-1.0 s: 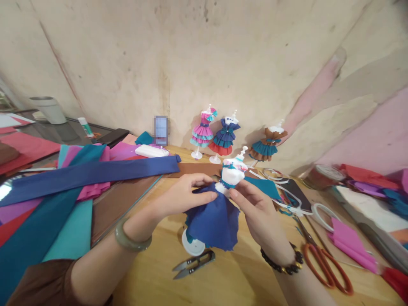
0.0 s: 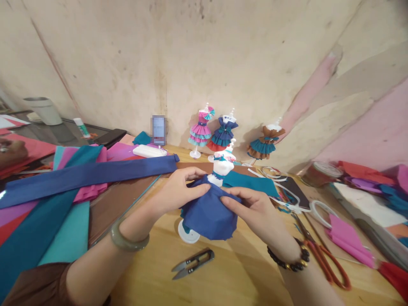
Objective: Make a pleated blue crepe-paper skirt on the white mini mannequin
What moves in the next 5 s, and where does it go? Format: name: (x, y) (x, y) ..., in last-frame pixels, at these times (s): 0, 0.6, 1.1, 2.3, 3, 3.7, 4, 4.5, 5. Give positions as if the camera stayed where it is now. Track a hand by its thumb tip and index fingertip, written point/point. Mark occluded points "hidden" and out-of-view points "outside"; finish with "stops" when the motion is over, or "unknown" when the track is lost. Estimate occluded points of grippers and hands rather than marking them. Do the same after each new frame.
white mini mannequin: (216, 178) (214, 177) (217, 179) (222, 183) (223, 181) (224, 180) (225, 182) (227, 180) (229, 180)
blue crepe-paper skirt piece: (210, 212) (210, 222) (213, 218) (220, 223) (221, 219) (218, 217) (219, 217) (218, 215) (219, 211)
left hand: (212, 188)/(210, 180) (207, 185)/(207, 178) (210, 189)/(211, 179) (213, 198)/(215, 182) (210, 192)/(216, 177) (211, 191)/(217, 176) (211, 192)/(220, 178) (214, 191)/(220, 176) (218, 193)/(220, 176)
right hand: (221, 199)/(217, 196) (214, 205)/(208, 198) (219, 200)/(217, 202) (224, 198)/(222, 205) (224, 200)/(218, 200) (221, 198)/(218, 199) (222, 198)/(217, 199) (223, 194)/(220, 196) (225, 191)/(224, 196)

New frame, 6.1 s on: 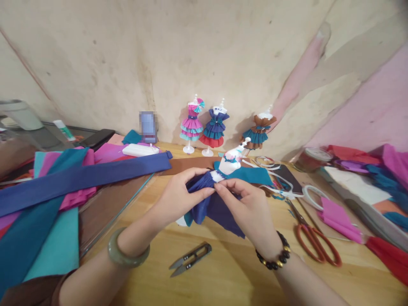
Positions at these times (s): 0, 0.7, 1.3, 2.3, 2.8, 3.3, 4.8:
white mini mannequin: (219, 174) (217, 176) (214, 177) (204, 169) (201, 168) (201, 166) (215, 181)
blue crepe-paper skirt piece: (214, 204) (213, 209) (207, 210) (202, 200) (196, 197) (200, 194) (211, 213)
left hand: (213, 190)/(209, 173) (212, 185)/(208, 175) (208, 184)/(211, 179) (201, 175)/(200, 177) (199, 173)/(198, 177) (197, 169)/(195, 173) (210, 188)/(209, 175)
right hand: (217, 185)/(216, 193) (216, 184)/(220, 192) (213, 188)/(217, 193) (214, 191)/(218, 181) (205, 214)/(192, 211) (191, 223)/(182, 217) (218, 185)/(212, 176)

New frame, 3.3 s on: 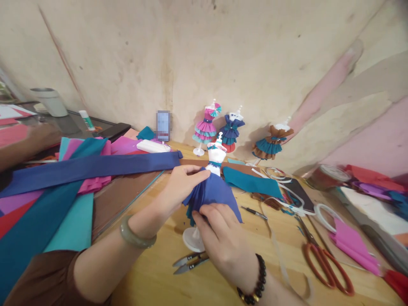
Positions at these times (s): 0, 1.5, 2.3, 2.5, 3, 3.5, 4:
white mini mannequin: (214, 168) (229, 184) (228, 177) (228, 178) (227, 176) (230, 177) (231, 177)
blue crepe-paper skirt piece: (212, 196) (222, 215) (220, 213) (221, 213) stops
left hand: (210, 171)/(207, 175) (223, 191)/(223, 178) (216, 180)/(215, 180) (216, 181)/(214, 183) (215, 185)/(215, 180) (218, 186)/(215, 187) (219, 187)/(219, 189)
right hand: (201, 222)/(192, 215) (232, 189)/(225, 180) (228, 195)/(235, 203) (228, 195)/(234, 201) (230, 193)/(229, 196) (231, 195)/(226, 195) (230, 194)/(224, 194)

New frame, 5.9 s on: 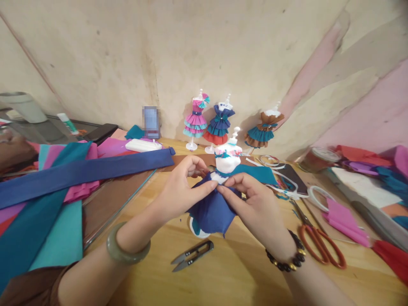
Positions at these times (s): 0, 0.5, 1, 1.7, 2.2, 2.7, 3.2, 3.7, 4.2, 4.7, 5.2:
white mini mannequin: (221, 175) (207, 168) (205, 167) (203, 167) (205, 168) (201, 166) (208, 169) (219, 175) (222, 178) (225, 177) (232, 176)
blue crepe-paper skirt piece: (213, 208) (202, 194) (198, 194) (194, 193) (196, 192) (194, 193) (202, 200) (207, 209) (208, 213) (212, 211) (214, 208)
left hand: (215, 181)/(205, 172) (203, 172)/(192, 164) (201, 170)/(191, 164) (200, 168)/(190, 165) (203, 171)/(193, 167) (200, 168)/(190, 166) (206, 171)/(195, 167) (214, 181)/(203, 173) (217, 183)/(206, 174) (222, 196)/(218, 164) (216, 188)/(212, 157)
right hand: (219, 186)/(225, 192) (213, 208)/(203, 196) (207, 216)/(194, 214) (206, 209)/(193, 207) (201, 213)/(191, 208) (198, 218)/(190, 213) (216, 198)/(214, 191) (207, 192)/(221, 161) (213, 188)/(220, 163) (215, 186)/(221, 163) (220, 182)/(220, 174)

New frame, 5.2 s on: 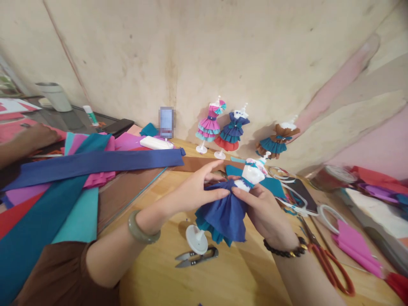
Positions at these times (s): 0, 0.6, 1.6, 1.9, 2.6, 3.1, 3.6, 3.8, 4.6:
white mini mannequin: (244, 183) (245, 185) (264, 179) (267, 180) (251, 200) (226, 228) (222, 233) (222, 233) (230, 218)
blue crepe-paper skirt piece: (224, 211) (225, 213) (236, 200) (237, 202) (223, 220) (203, 229) (200, 231) (200, 232) (207, 227)
left hand: (228, 192)/(225, 161) (222, 185)/(225, 173) (218, 177)/(214, 174) (221, 189)/(219, 181) (208, 184)/(207, 176) (198, 190)/(200, 185) (201, 202)/(205, 190) (203, 203)/(207, 191) (196, 185)/(198, 187)
right hand: (232, 187)/(231, 180) (234, 188)/(234, 174) (250, 182)/(253, 170) (253, 183)/(259, 167) (237, 208)/(237, 189) (215, 234)/(208, 219) (216, 233)/(209, 219) (215, 240)/(206, 224) (220, 225)/(214, 207)

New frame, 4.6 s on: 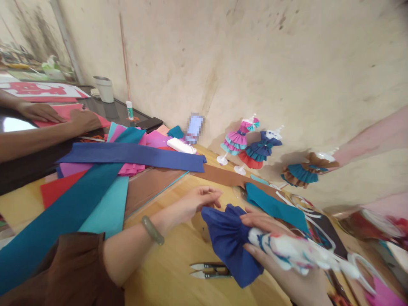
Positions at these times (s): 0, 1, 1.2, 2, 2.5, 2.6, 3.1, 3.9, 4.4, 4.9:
white mini mannequin: (258, 238) (267, 217) (263, 217) (260, 218) (253, 210) (248, 203) (250, 206) (241, 195) (242, 199) (241, 199)
blue crepe-paper skirt piece: (231, 241) (244, 234) (248, 242) (247, 243) (245, 239) (244, 235) (242, 237) (239, 229) (233, 235) (233, 226)
left hand: (224, 195)/(221, 197) (234, 208)/(244, 199) (244, 224)/(256, 210) (242, 224)/(250, 213) (235, 216)/(244, 197) (233, 212)/(237, 191) (240, 213)/(237, 192) (231, 205)/(226, 181) (232, 206)/(229, 183) (230, 204)/(228, 186)
right hand: (245, 242)/(242, 222) (254, 218)/(253, 206) (250, 221)/(250, 211) (246, 220)/(256, 195) (242, 222)/(249, 195) (246, 219)/(252, 196) (250, 216)/(252, 200) (251, 218)/(256, 222) (242, 230)/(246, 237) (251, 230)/(248, 232)

